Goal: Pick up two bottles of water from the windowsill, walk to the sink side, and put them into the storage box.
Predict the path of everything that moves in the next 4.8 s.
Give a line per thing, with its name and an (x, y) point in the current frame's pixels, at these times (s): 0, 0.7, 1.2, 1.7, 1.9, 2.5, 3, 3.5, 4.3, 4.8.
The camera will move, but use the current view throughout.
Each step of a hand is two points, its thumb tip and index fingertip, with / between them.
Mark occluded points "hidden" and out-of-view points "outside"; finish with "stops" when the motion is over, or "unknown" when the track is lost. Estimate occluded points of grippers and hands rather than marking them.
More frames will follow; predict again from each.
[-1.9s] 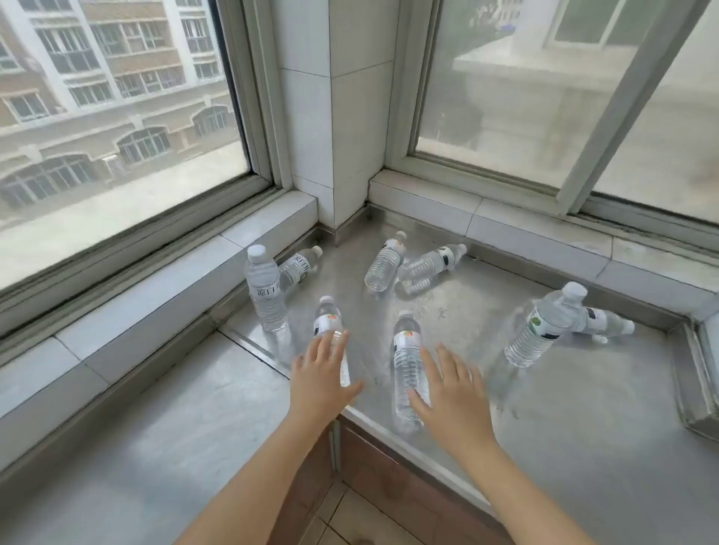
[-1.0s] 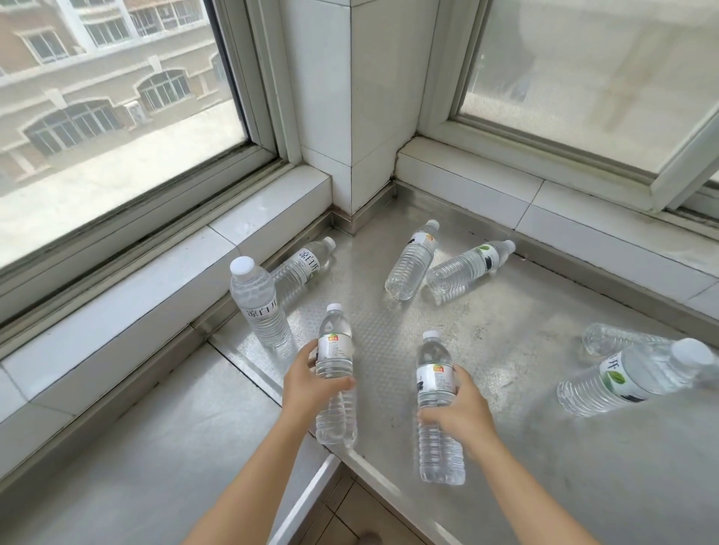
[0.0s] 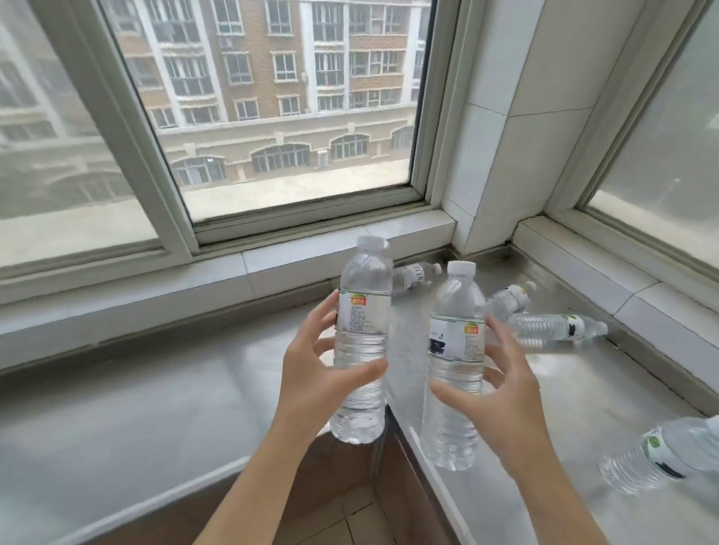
water bottle with orange-marked white label: (363, 339) outside hidden hidden hidden hidden hidden hidden hidden hidden
water bottle with orange and black marked label: (456, 365) outside hidden hidden hidden hidden hidden hidden hidden hidden
left hand: (389, 369)/(346, 290) outside unknown
right hand: (432, 388)/(483, 311) outside unknown

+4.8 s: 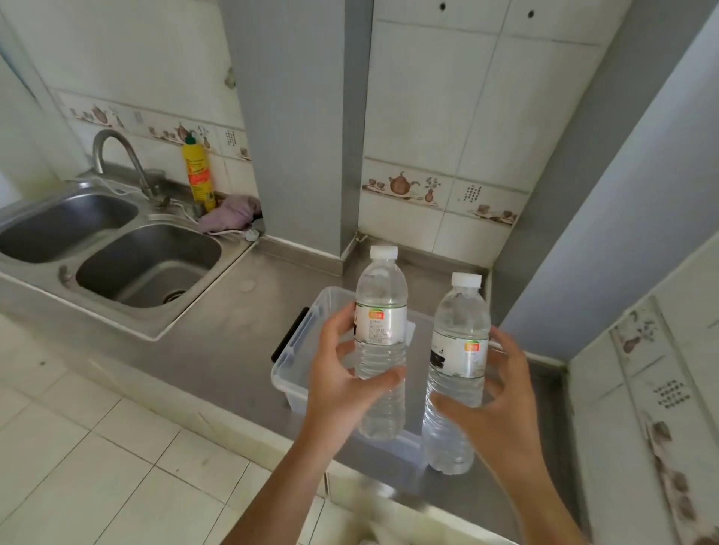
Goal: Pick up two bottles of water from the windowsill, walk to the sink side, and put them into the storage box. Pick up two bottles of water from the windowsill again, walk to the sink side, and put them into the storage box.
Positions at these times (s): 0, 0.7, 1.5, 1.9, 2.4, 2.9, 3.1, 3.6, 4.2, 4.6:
water bottle with orange-marked white label: (381, 344) (405, 317) (413, 318) (414, 319) (413, 318) (413, 318) (413, 318) hidden hidden hidden
water bottle with orange and black marked label: (457, 373) (443, 309) (449, 328) (449, 327) (446, 329) (446, 329) (446, 329) hidden hidden hidden
left hand: (407, 375)/(360, 306) (419, 338)/(399, 298) (424, 339)/(409, 297) (428, 339)/(411, 297) (417, 329)/(415, 300) (479, 449)/(499, 408) outside unknown
right hand: (428, 399)/(479, 330) (418, 330)/(454, 298) (428, 340)/(468, 316) (432, 337)/(468, 315) (463, 344)/(480, 335) (542, 509)/(579, 484) outside unknown

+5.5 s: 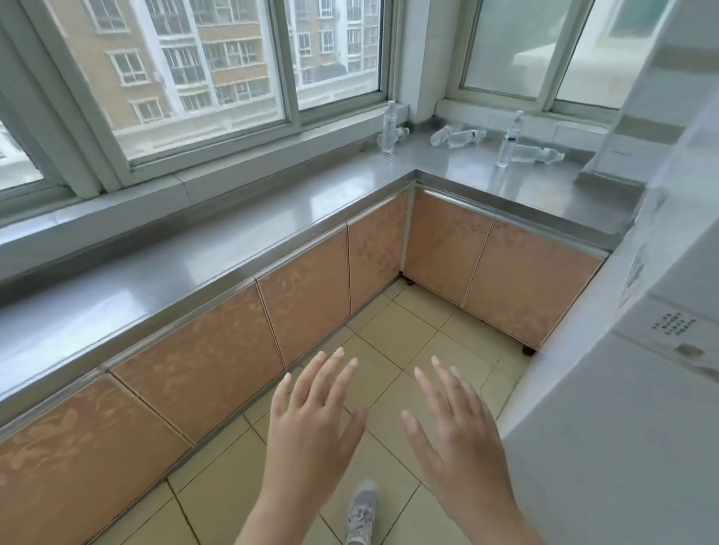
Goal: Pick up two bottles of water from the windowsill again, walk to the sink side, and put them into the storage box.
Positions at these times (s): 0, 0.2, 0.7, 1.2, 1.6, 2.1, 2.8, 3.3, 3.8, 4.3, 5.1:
water bottle with leaf and blacked-out label: (465, 138) (465, 138) (465, 138) (465, 138) (465, 138) (465, 138) (465, 138) (465, 138) (469, 139) (486, 129) (526, 138)
water bottle with green leaf label: (510, 140) (510, 140) (510, 140) (510, 140) (510, 140) (510, 140) (510, 140) (512, 139) (505, 131) (513, 131) (538, 154)
left hand: (361, 409)/(351, 367) (384, 323)/(377, 295) (414, 214)/(409, 201) (431, 164)/(422, 157) (439, 143)/(433, 139) (463, 131)/(460, 128) (481, 135)/(475, 135) (477, 137)/(476, 131) (473, 137)/(474, 130) (490, 127)/(493, 118) (521, 132)/(545, 130)
right hand: (409, 411)/(413, 372) (423, 314)/(429, 300) (438, 205)/(442, 204) (453, 150)/(454, 145) (459, 128)/(464, 127) (484, 125)/(494, 125) (504, 143)/(520, 136) (501, 142)/(516, 136) (495, 132)/(512, 128) (502, 133)/(521, 127) (528, 154)/(556, 149)

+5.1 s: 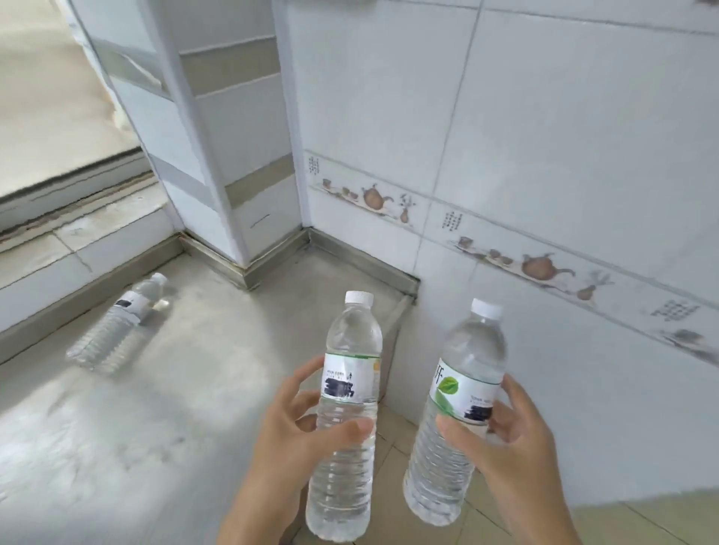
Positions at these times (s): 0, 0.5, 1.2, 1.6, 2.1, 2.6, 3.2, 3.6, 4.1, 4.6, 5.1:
water bottle with leaf and blacked-out label: (347, 416) outside outside outside hidden hidden outside outside outside outside outside
water bottle with green leaf label: (455, 414) outside outside hidden hidden hidden hidden outside outside hidden hidden
left hand: (373, 443)/(340, 359) outside outside outside unknown
right hand: (437, 435)/(468, 373) outside unknown

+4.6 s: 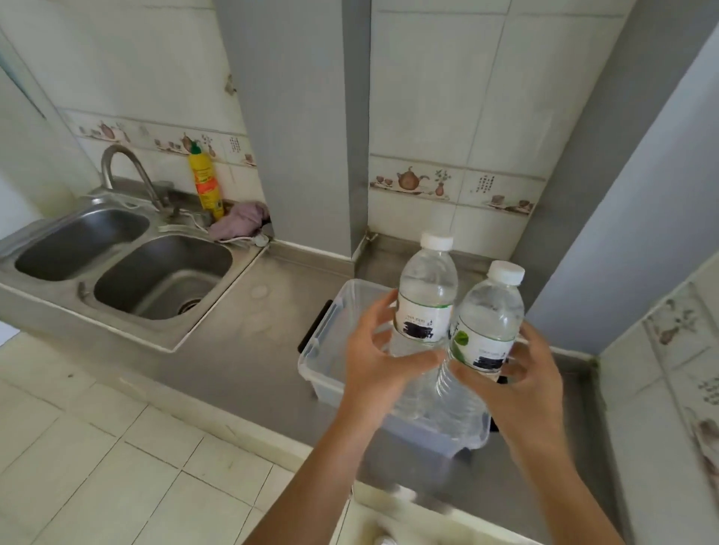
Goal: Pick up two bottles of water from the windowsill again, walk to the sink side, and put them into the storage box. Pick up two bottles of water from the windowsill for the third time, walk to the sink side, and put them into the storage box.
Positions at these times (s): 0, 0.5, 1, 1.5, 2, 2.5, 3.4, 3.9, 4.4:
water bottle with leaf and blacked-out label: (420, 328) (434, 321) (432, 331) (428, 338) (420, 336) (417, 337) hidden hidden hidden
water bottle with green leaf label: (477, 351) (479, 339) (473, 350) (466, 356) (461, 355) (461, 355) hidden hidden hidden
left hand: (446, 358)/(400, 295) (448, 354)/(423, 309) (447, 360)/(423, 321) (440, 373)/(424, 324) (436, 360)/(424, 314) (438, 431)/(449, 384) unknown
right hand: (450, 370)/(499, 316) (448, 355)/(491, 321) (439, 367)/(485, 341) (438, 382)/(482, 343) (452, 392)/(488, 363) (493, 473)/(527, 453) unknown

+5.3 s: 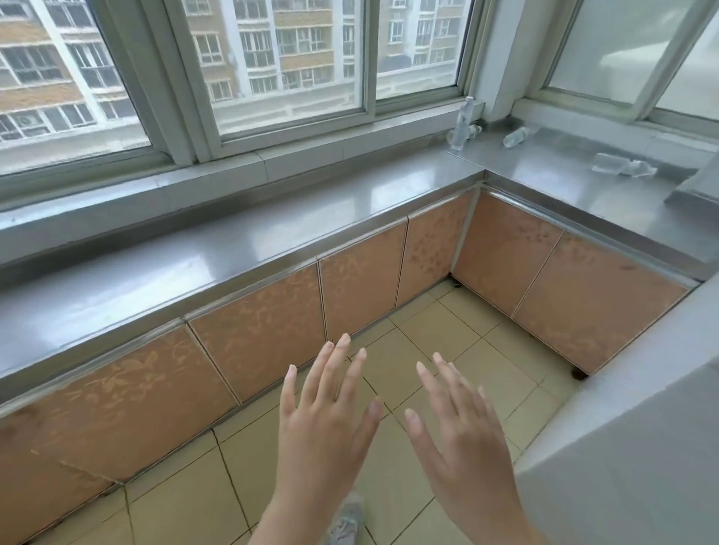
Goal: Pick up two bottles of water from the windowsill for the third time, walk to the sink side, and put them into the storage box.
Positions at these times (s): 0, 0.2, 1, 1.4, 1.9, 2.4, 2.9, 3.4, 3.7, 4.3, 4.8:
water bottle with Chinese-lettered label: (463, 124) (463, 124) (463, 124) (463, 124) (463, 124) (463, 124) (463, 124) (473, 123) (488, 118) (488, 122) (482, 108)
water bottle with orange and black marked label: (517, 137) (517, 137) (517, 137) (517, 137) (517, 137) (517, 137) (517, 137) (517, 137) (517, 137) (518, 138) (508, 111)
left hand: (373, 399)/(358, 357) (394, 313)/(383, 288) (484, 181)/(479, 174) (499, 153)/(491, 149) (501, 135)/(494, 133) (487, 125)/(478, 124) (474, 128)/(460, 110) (484, 123)/(470, 110) (498, 118)/(487, 104) (498, 121)/(486, 110) (492, 108)/(480, 92)
right hand: (414, 409)/(415, 367) (430, 314)/(434, 298) (509, 176)/(516, 170) (521, 146)/(524, 141) (527, 123)/(530, 124) (510, 114)/(510, 121) (500, 113)/(498, 119) (508, 121)/(510, 125) (515, 129)/(523, 122) (512, 131)/(528, 129) (505, 109)/(515, 99)

